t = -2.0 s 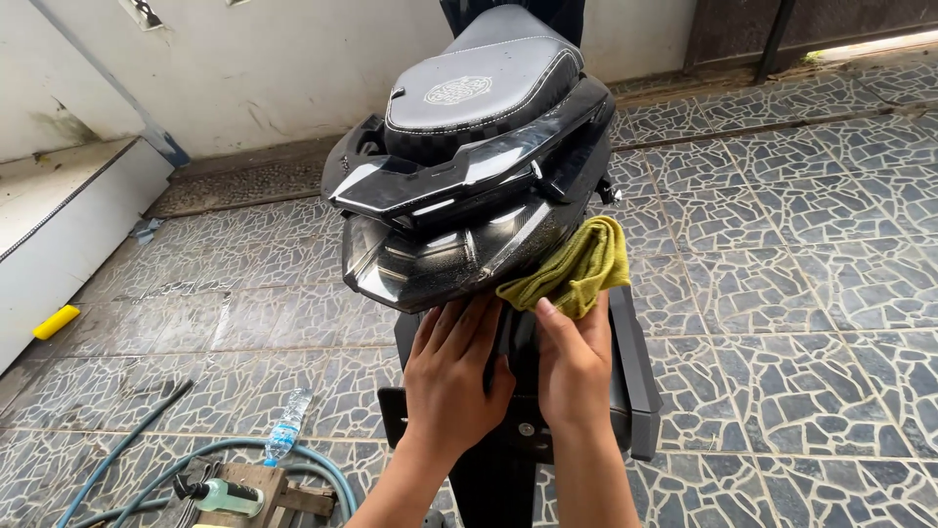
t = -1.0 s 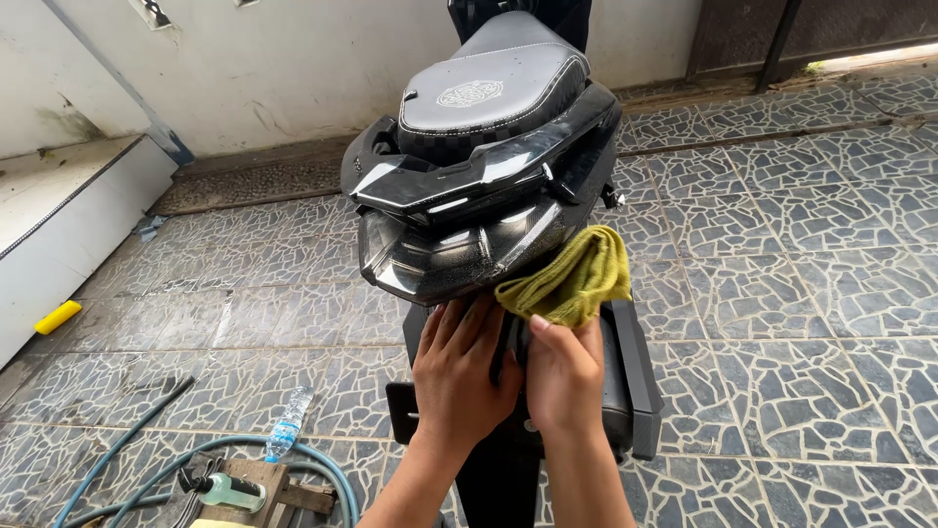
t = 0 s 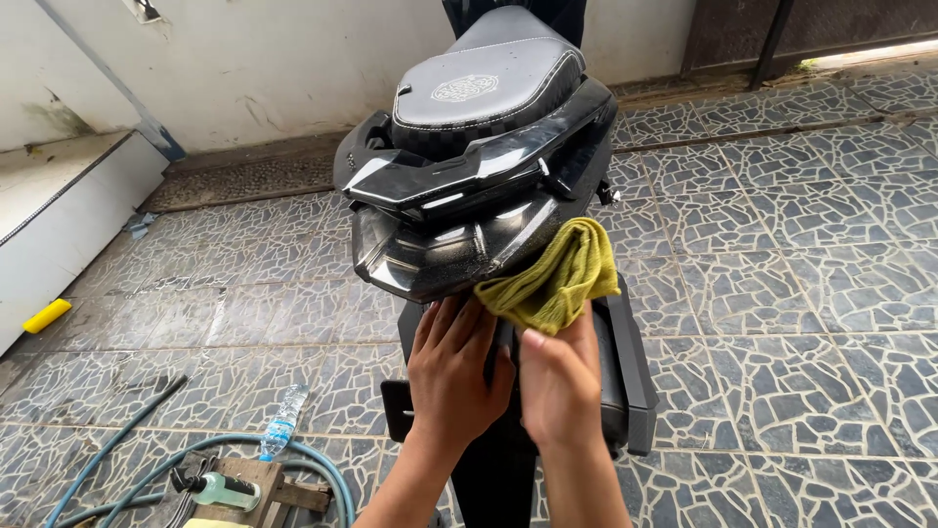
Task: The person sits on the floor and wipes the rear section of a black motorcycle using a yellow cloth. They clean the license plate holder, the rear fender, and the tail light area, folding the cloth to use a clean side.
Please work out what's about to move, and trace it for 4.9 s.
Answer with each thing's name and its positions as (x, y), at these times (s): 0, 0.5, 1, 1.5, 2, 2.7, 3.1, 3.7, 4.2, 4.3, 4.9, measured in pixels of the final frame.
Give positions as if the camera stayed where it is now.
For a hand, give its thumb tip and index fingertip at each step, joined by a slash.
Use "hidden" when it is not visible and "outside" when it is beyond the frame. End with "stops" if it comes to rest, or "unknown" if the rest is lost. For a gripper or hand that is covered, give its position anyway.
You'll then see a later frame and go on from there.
yellow-green microfiber cloth: (557, 276) (511, 292) (507, 301) (552, 297) (537, 290) (552, 294) (521, 298) (492, 286) (464, 287) (439, 286) (498, 285)
left hand: (499, 350)/(497, 301) (508, 344)/(501, 308) (512, 354)/(502, 311) (503, 354)/(498, 307) (458, 356)/(457, 305) (507, 271)/(534, 266) (447, 279)/(485, 263) (404, 265)/(452, 252) (359, 273)/(415, 272) (327, 274)/(390, 266) (411, 273)/(470, 246)
right hand: (527, 346)/(548, 258) (464, 344)/(549, 260) (463, 376)/(553, 264) (535, 376)/(564, 283) (587, 262)/(574, 277) (589, 255)/(560, 269) (583, 304)/(531, 293) (541, 291)/(536, 279) (510, 289)/(491, 275) (487, 291)/(466, 285) (537, 288)/(524, 273)

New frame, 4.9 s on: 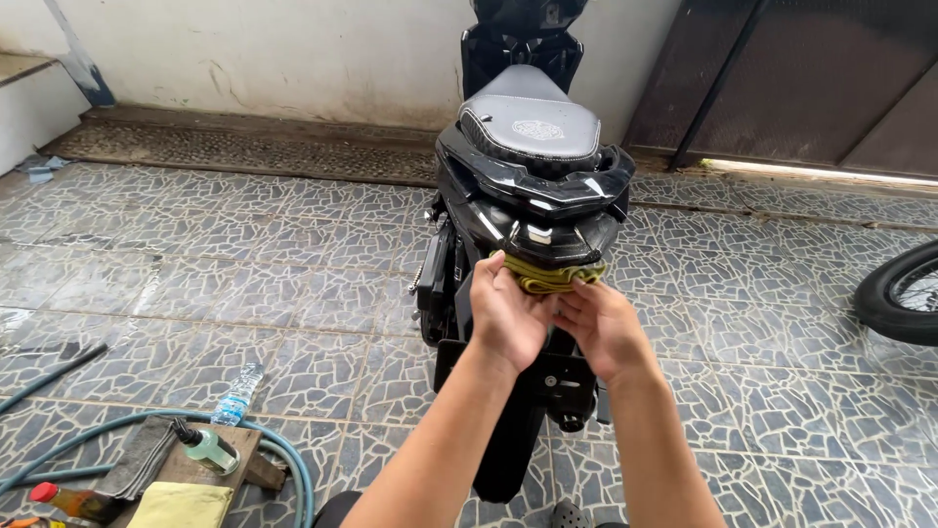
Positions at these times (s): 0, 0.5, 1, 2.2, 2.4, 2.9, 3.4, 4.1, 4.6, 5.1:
yellow-green microfiber cloth: (551, 274) (550, 273) (514, 269) (500, 252) (481, 243) (480, 243) (488, 239) (480, 235) (487, 248) (472, 287)
left hand: (495, 252)/(532, 243) (455, 256)/(519, 251) (434, 270)/(465, 251) (501, 256)/(461, 231) (492, 230)/(455, 226) (486, 232)/(450, 223) (507, 255)/(457, 219) (497, 243)/(447, 218) (501, 257)/(452, 229) (496, 295)/(453, 252)
right hand: (579, 280)/(564, 270) (570, 293)/(571, 263) (543, 299)/(541, 277) (535, 270)/(555, 245) (556, 269)/(554, 251) (607, 261)/(552, 237) (589, 259)/(533, 241) (593, 278)/(552, 248) (594, 287)/(550, 257) (551, 293)/(540, 263)

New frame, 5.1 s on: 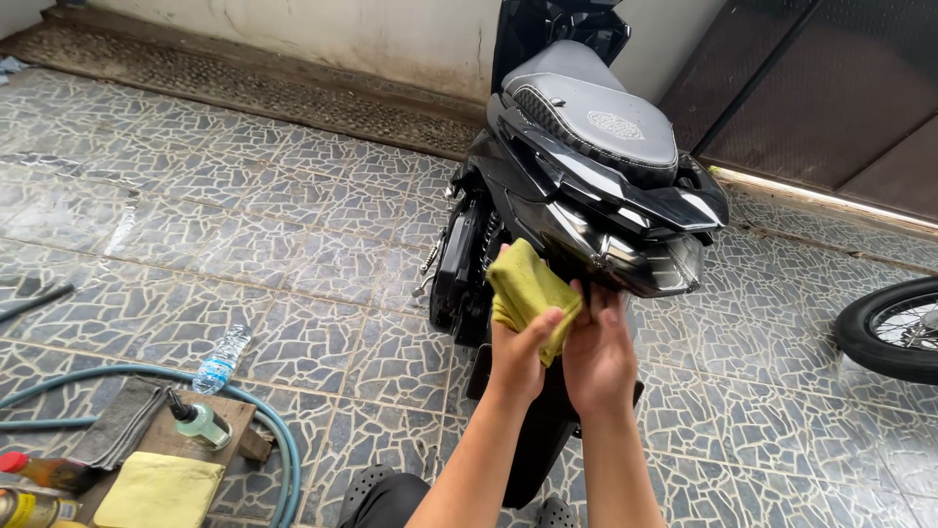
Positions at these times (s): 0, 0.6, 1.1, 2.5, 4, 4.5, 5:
yellow-green microfiber cloth: (532, 296) (602, 365) (591, 394) (553, 506) (447, 408) (447, 429) (459, 404)
left hand: (567, 313)/(510, 251) (609, 422)/(598, 323) (557, 371)/(544, 392) (533, 488)/(546, 470) (382, 376)/(373, 395) (387, 384)/(380, 399) (445, 400)/(430, 404)
right hand: (612, 316)/(601, 279) (603, 378)/(589, 339) (662, 381)/(650, 379) (584, 440)/(557, 413) (507, 385)/(501, 371) (512, 394)/(502, 374) (474, 409)/(497, 385)

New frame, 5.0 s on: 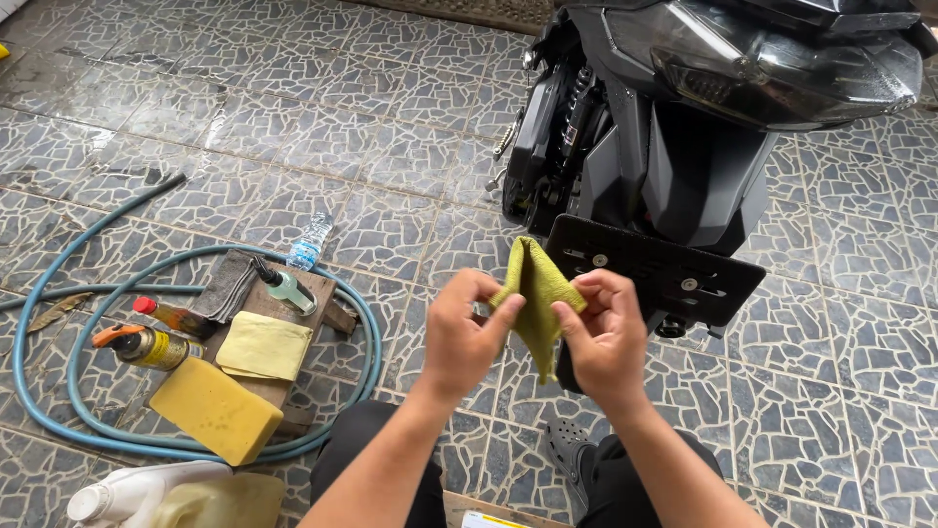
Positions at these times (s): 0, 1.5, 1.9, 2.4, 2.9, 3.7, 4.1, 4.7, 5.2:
yellow-green microfiber cloth: (536, 299) (530, 332) (529, 336) (547, 262) (520, 279) (539, 271) (517, 265) (562, 288) (676, 186)
left hand: (521, 294)/(505, 299) (519, 312)/(511, 312) (543, 334)/(540, 304) (483, 286)/(485, 265) (476, 270)/(481, 252) (503, 290)/(508, 244) (495, 285)/(447, 227) (544, 289)/(514, 256) (664, 224)/(661, 169)
right hand: (553, 306)/(580, 281) (562, 316)/(572, 308) (534, 340)/(531, 319) (601, 237)/(596, 235) (566, 276)/(569, 274) (565, 282)/(557, 268) (569, 284)/(554, 254) (595, 305)/(578, 285) (679, 216)/(685, 170)

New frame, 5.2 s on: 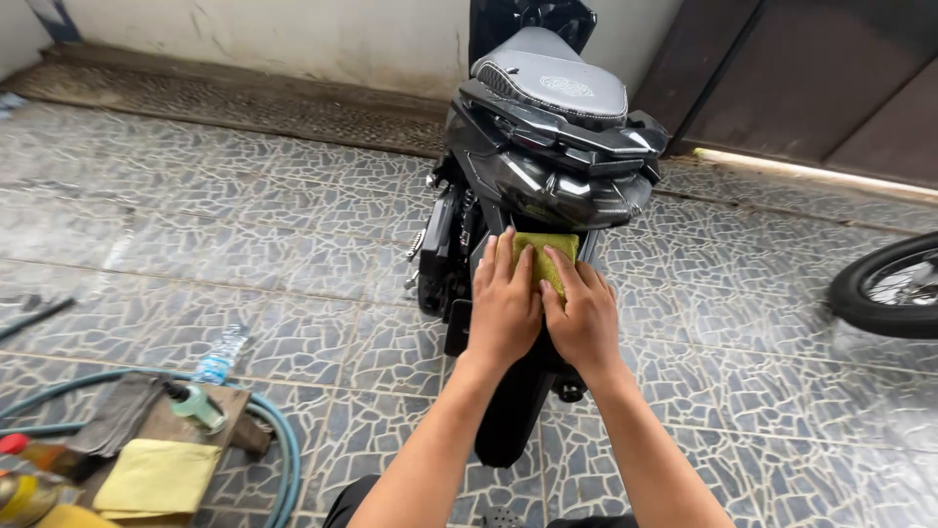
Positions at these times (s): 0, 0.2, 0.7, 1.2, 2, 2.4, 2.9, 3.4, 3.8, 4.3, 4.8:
yellow-green microfiber cloth: (544, 261) (542, 260) (541, 242) (543, 237) (541, 227) (510, 205) (529, 218) (519, 214) (507, 210) (523, 216) (528, 221)
left hand: (540, 290)/(533, 249) (566, 299)/(545, 247) (563, 285)/(546, 223) (550, 260)/(529, 210) (556, 265)/(525, 200) (515, 225)/(498, 184) (536, 259)/(519, 199) (533, 244)/(505, 197) (508, 232)/(494, 195) (531, 248)/(510, 194) (535, 261)/(522, 201)
right hand: (548, 284)/(547, 249) (563, 277)/(549, 249) (589, 253)/(576, 234) (578, 264)/(578, 250) (563, 257)/(564, 240) (532, 245)/(535, 220) (548, 257)/(550, 228) (544, 256)/(544, 226) (541, 255)/(541, 227) (542, 258)/(546, 229) (546, 259)/(555, 229)

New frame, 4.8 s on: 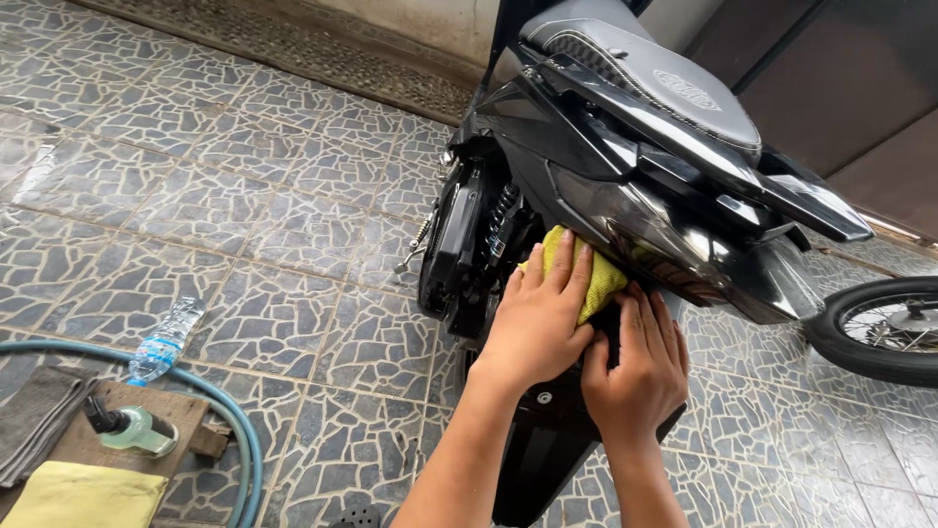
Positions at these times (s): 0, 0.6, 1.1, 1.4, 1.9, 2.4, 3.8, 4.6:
yellow-green microfiber cloth: (583, 273) (570, 280) (562, 284) (564, 345) (564, 304) (573, 288) (558, 323) (561, 328)
left hand: (582, 327)/(582, 245) (588, 330)/(566, 254) (575, 333)/(556, 254) (572, 401)/(576, 326) (573, 360)/(583, 280) (581, 338)/(590, 264) (562, 396)/(569, 299) (561, 388)/(581, 307)
right hand: (606, 336)/(627, 299) (625, 342)/(621, 303) (629, 349)/(621, 320) (636, 358)/(629, 328) (639, 354)/(623, 332) (638, 356)/(624, 347) (637, 361)/(639, 345) (632, 370)/(637, 348)

